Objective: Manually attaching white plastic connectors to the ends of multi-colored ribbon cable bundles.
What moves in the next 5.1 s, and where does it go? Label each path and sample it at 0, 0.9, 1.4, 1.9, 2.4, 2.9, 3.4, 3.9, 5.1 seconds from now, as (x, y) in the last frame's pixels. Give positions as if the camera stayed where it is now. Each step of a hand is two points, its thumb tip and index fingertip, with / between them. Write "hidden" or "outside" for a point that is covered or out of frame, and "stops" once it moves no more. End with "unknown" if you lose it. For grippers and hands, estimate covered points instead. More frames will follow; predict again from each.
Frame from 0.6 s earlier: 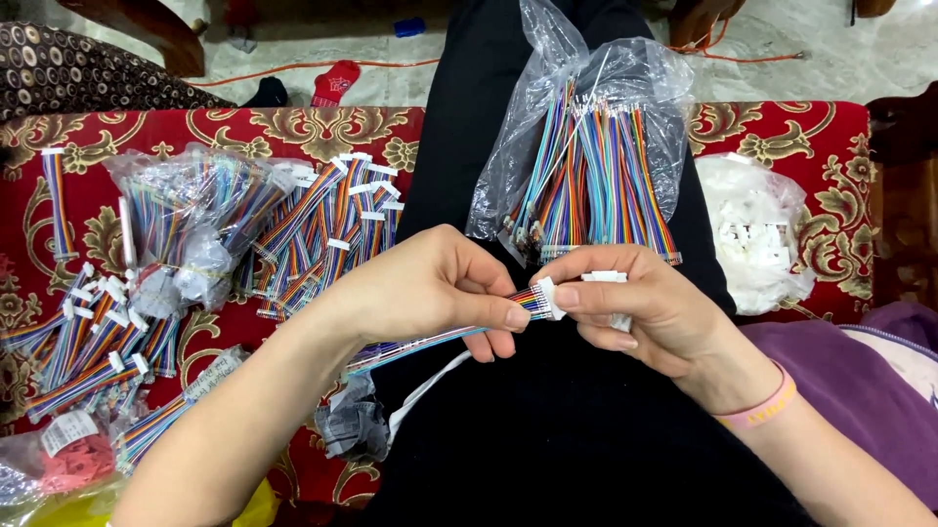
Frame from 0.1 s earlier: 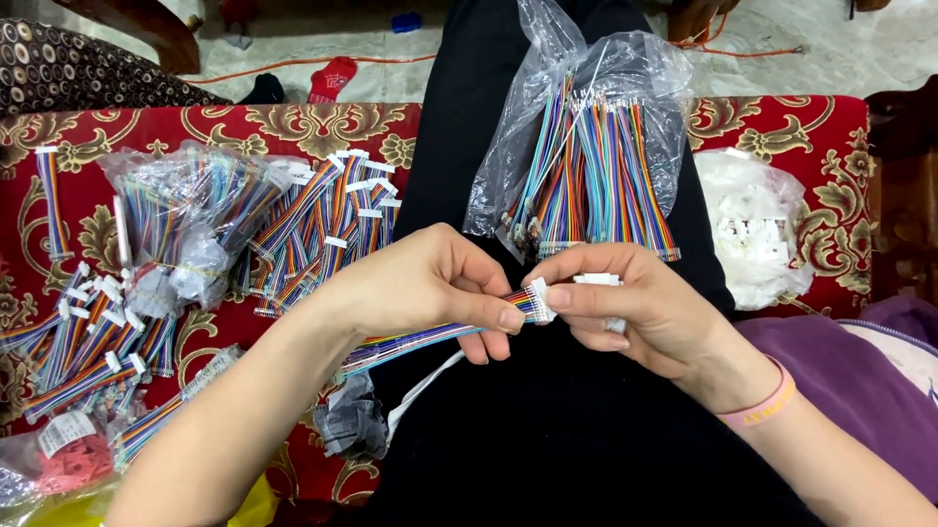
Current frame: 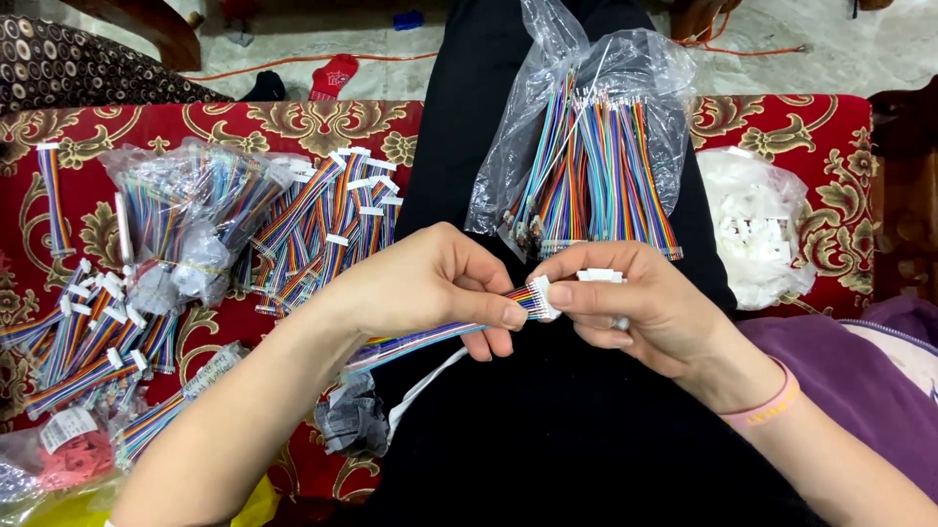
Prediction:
multi-colored ribbon cable: (440, 331) (445, 330) (444, 316) (464, 306) (504, 302) (517, 296) (510, 274) (521, 282) hidden
white plastic connector: (544, 299) (536, 286) (535, 291) (544, 282) (544, 284) (543, 283) (545, 270) (539, 275) hidden
left hand: (522, 321)/(519, 331) (527, 301)/(512, 321) (513, 299)/(510, 317) (521, 283)/(524, 301) (522, 285)/(518, 313) (527, 282)/(501, 321) (519, 282)/(488, 296) (524, 284)/(509, 312) (419, 211)/(421, 180)
right hand: (554, 297)/(533, 286) (537, 286)/(536, 285) (537, 293)/(538, 293) (546, 284)/(548, 285) (545, 284)/(546, 286) (541, 283)/(544, 284) (548, 270)/(550, 269) (544, 274)/(543, 273) (657, 250)/(663, 259)

